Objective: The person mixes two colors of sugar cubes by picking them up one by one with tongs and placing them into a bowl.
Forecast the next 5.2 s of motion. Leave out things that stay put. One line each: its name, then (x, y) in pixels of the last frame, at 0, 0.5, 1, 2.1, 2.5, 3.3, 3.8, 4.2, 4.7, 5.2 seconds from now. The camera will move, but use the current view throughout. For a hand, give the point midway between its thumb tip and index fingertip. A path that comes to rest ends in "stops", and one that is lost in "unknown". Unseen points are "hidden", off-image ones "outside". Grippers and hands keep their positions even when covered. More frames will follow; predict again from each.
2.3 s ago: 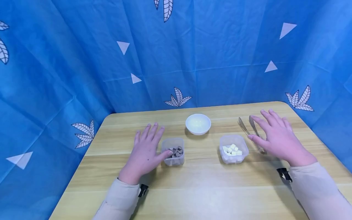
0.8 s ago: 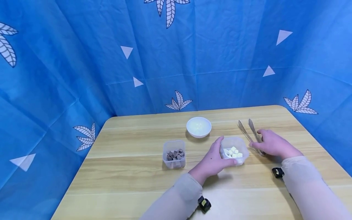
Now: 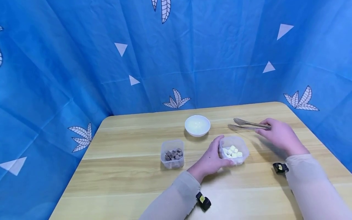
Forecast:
metal tongs: (252, 125) (261, 123) (256, 122) (242, 131) (241, 135) (247, 130) (248, 122) (234, 108) (214, 105) (215, 109)
right hand: (256, 128) (264, 114) (257, 115) (241, 128) (238, 137) (244, 131) (246, 120) (232, 105) (212, 104) (214, 106)

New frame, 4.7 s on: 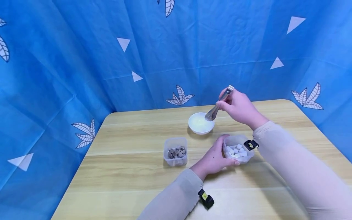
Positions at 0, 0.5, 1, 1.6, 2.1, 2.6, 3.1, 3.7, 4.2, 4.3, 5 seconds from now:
metal tongs: (219, 103) (220, 107) (241, 111) (251, 130) (246, 134) (246, 135) (247, 134) (255, 123) (237, 107) (233, 106) (222, 105)
right hand: (217, 102) (219, 104) (237, 110) (248, 130) (243, 134) (242, 135) (244, 135) (252, 121) (234, 106) (230, 105) (219, 103)

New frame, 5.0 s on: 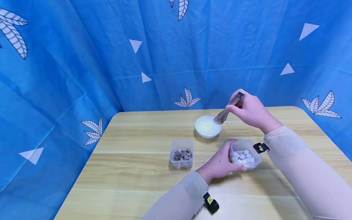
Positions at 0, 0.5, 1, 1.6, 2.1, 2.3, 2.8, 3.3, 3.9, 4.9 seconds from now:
metal tongs: (229, 107) (246, 114) (258, 128) (250, 136) (251, 135) (255, 134) (265, 124) (243, 109) (230, 109) (264, 122)
right hand: (227, 105) (243, 113) (255, 128) (246, 136) (247, 135) (252, 134) (262, 123) (241, 107) (228, 106) (262, 120)

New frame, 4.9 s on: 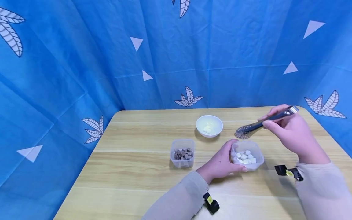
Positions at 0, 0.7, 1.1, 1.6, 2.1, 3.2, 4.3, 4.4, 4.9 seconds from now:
metal tongs: (266, 122) (252, 137) (250, 139) (256, 135) (260, 132) (228, 103) (248, 109) (253, 114) (255, 134)
right hand: (264, 120) (249, 138) (247, 140) (253, 135) (257, 132) (224, 100) (244, 108) (250, 113) (252, 134)

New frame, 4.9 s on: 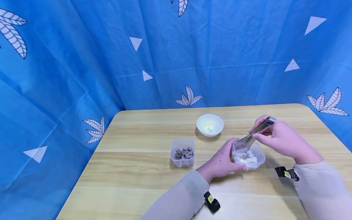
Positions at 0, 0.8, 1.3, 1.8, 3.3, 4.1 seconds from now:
metal tongs: (255, 133) (248, 137) (255, 134) (261, 120) (240, 109) (250, 135)
right hand: (252, 133) (243, 140) (251, 135) (257, 119) (237, 109) (246, 134)

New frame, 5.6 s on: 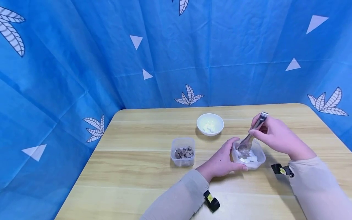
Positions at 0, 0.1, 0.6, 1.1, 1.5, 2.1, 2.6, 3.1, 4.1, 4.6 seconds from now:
metal tongs: (253, 133) (254, 131) (251, 133) (261, 127) (259, 123) (227, 106) (234, 108) (260, 127) (255, 134) (260, 121)
white sugar cube: hidden hidden hidden hidden hidden hidden hidden hidden (239, 149) (237, 138)
right hand: (249, 130) (250, 130) (247, 133) (256, 127) (254, 122) (224, 105) (231, 106) (255, 127) (251, 134) (256, 121)

